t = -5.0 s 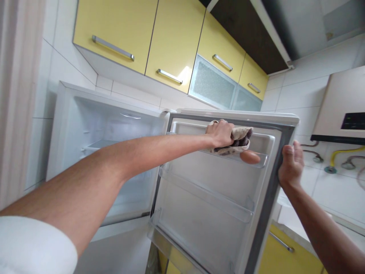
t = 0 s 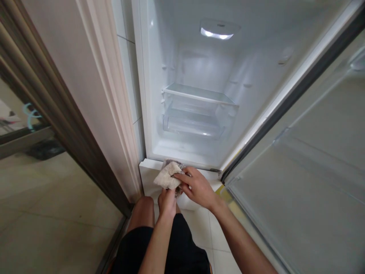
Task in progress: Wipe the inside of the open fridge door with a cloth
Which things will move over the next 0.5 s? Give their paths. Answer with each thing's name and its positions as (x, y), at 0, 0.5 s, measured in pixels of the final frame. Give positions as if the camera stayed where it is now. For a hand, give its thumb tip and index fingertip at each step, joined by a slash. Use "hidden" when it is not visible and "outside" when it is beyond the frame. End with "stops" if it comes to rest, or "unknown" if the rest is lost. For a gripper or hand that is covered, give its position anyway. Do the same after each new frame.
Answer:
left hand: (177, 178)/(173, 177) (182, 182)/(159, 170)
right hand: (181, 183)/(172, 177) (185, 189)/(189, 162)

